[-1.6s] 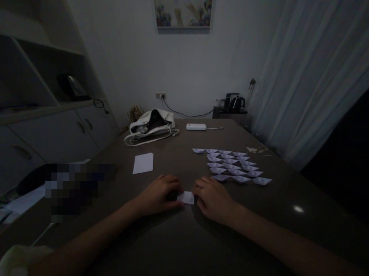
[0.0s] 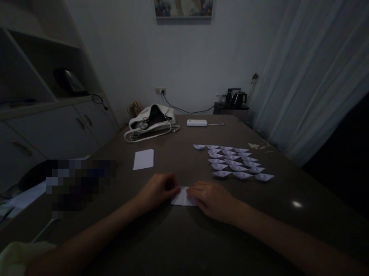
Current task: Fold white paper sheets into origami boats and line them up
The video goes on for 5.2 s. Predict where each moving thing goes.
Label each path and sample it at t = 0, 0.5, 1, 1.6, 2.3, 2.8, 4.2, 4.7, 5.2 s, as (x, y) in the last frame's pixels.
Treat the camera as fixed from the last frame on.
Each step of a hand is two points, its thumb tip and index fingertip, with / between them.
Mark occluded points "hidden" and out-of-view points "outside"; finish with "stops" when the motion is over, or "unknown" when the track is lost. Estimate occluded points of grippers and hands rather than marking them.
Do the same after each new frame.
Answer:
left hand: (179, 189)/(176, 189) (179, 192)/(181, 192) (179, 195)/(184, 197) (179, 196)/(185, 198) (178, 197)/(185, 198) (176, 196)/(184, 197) (176, 195)/(182, 201) (176, 195)/(184, 200) (179, 193)/(183, 198)
right hand: (197, 198)/(188, 200) (193, 199)/(185, 190) stops

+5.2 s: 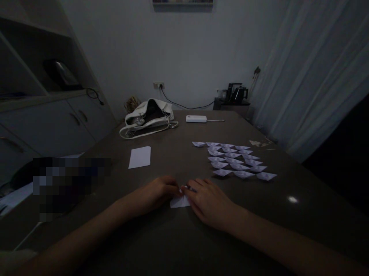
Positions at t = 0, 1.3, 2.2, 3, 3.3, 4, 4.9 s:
left hand: (177, 194)/(181, 199) (178, 194)/(181, 191) (180, 189)/(178, 188) (176, 196)/(178, 195) (177, 197)/(180, 194) (182, 202)/(182, 198) (183, 204)/(184, 199)
right hand: (191, 199)/(183, 191) (191, 201)/(184, 195) (191, 200)/(182, 193) (190, 200)/(182, 192) (190, 197)/(191, 183) (192, 191)/(191, 190) (194, 200)/(190, 203)

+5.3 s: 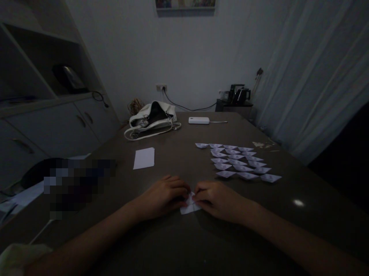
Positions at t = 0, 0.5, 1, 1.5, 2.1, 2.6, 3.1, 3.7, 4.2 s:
left hand: (187, 204)/(189, 202) (187, 204)/(189, 201) (187, 205)/(191, 204) (188, 204)/(192, 201) (188, 203)/(195, 203) (187, 203)/(195, 204) (187, 203)/(195, 205) (190, 216)/(195, 205) (190, 214)/(192, 203)
right hand: (198, 202)/(195, 206) (198, 203)/(195, 206) (198, 203)/(194, 206) (198, 202)/(195, 205) (196, 190)/(197, 192) (198, 194)/(200, 193) (203, 198)/(204, 196) (202, 215)/(197, 205) (202, 205)/(200, 206)

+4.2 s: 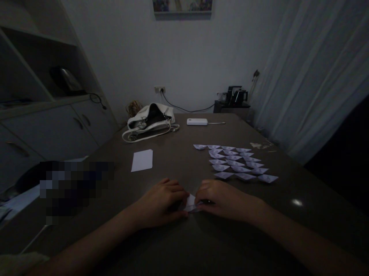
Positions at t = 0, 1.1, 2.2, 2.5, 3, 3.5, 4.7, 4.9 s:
white paper sheet for origami: (191, 203) (190, 206) (191, 205) (190, 204) (189, 204) (189, 194) (189, 200) (188, 200)
left hand: (187, 216)/(190, 205) (187, 204)/(190, 204) (170, 210)/(175, 217) (169, 207)/(178, 211) (183, 205)/(183, 201) (181, 198)/(184, 191) (183, 201)/(181, 203) (183, 201)/(185, 196)
right hand: (200, 207)/(198, 207) (195, 200)/(192, 205) (213, 200)/(207, 205) (210, 196)/(203, 199) (197, 205)/(194, 196) (195, 197)/(190, 190) (194, 202)/(194, 200) (195, 202)/(193, 200)

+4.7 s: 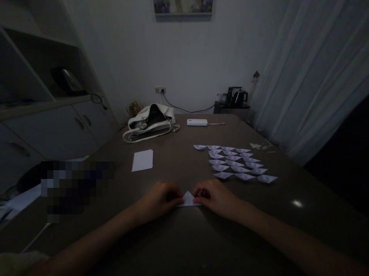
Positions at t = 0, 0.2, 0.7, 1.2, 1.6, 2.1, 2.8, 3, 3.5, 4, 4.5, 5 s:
white paper sheet for origami: (189, 199) (188, 200) (189, 199) (190, 194) (190, 193) (189, 194) (188, 196) (188, 197) (186, 202) (195, 180) (191, 190) (185, 181)
left hand: (183, 200)/(181, 202) (183, 200)/(185, 195) (184, 206)/(186, 203) (182, 196)/(184, 197) (185, 193)/(190, 191) (187, 195)/(189, 194) (189, 195)/(186, 200) (190, 196)/(186, 201) (188, 194)/(184, 204) (179, 184)/(175, 193) (184, 192)/(181, 198) (179, 185)/(176, 190)
right hand: (194, 202)/(194, 200) (195, 202)/(193, 199) (194, 203)/(191, 202) (192, 197)/(188, 195) (192, 192)/(187, 187) (191, 191)/(190, 192) (191, 188)/(192, 196) (190, 188)/(192, 197) (189, 191)/(191, 201) (202, 171)/(204, 180) (197, 180)/(197, 190) (201, 172)/(203, 186)

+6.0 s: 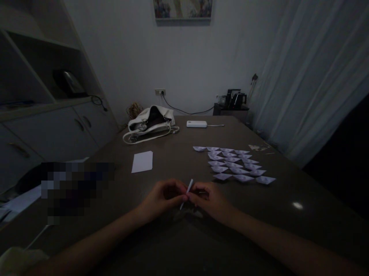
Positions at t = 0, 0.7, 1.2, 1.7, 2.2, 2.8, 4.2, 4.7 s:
white paper sheet for origami: (187, 194) (189, 194) (192, 197) (192, 202) (191, 203) (187, 188) (188, 192) (188, 192)
left hand: (189, 199)/(187, 195) (187, 196)/(188, 189) (189, 205)/(192, 190) (187, 204)/(193, 197) (188, 201)/(191, 200) (184, 189)/(184, 189) (185, 191)/(183, 194) (186, 191)/(182, 185)
right hand: (186, 195)/(186, 199) (190, 194)/(191, 190) (189, 197)/(192, 188) (189, 204)/(190, 193) (192, 203)/(189, 194) (190, 192)/(190, 180) (188, 190)/(192, 197) (189, 191)/(192, 198)

